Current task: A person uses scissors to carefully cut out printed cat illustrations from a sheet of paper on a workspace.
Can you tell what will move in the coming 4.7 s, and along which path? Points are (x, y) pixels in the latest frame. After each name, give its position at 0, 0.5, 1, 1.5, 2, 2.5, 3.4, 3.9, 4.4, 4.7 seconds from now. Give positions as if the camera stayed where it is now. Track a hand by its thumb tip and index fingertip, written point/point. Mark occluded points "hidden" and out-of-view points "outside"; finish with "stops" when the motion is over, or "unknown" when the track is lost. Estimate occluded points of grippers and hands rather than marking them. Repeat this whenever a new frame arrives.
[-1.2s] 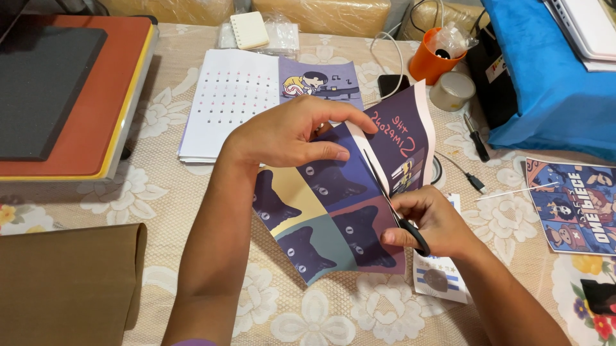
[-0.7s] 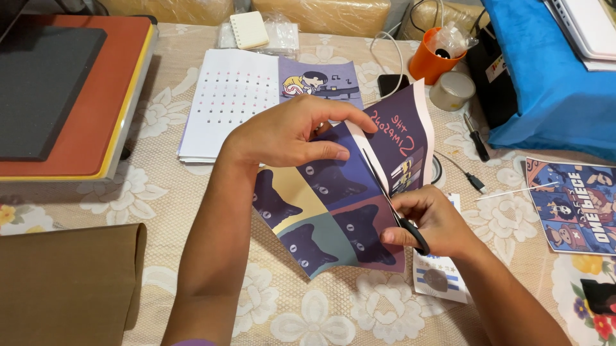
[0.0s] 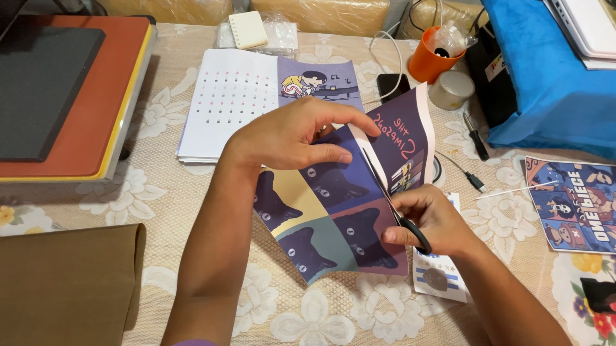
printed sheet with cat and Simpsons pictures: (346, 191) (345, 191) (345, 191) (348, 195) (348, 194) (351, 197) (354, 201) stops
left hand: (344, 160)/(371, 138) (345, 160)/(372, 138) (347, 159)/(374, 138) (352, 161)/(380, 139) (353, 161)/(380, 139) (359, 162)/(387, 140) (364, 166)/(393, 144) (365, 167)/(394, 146) (369, 171)/(398, 150) (369, 171)/(399, 149)

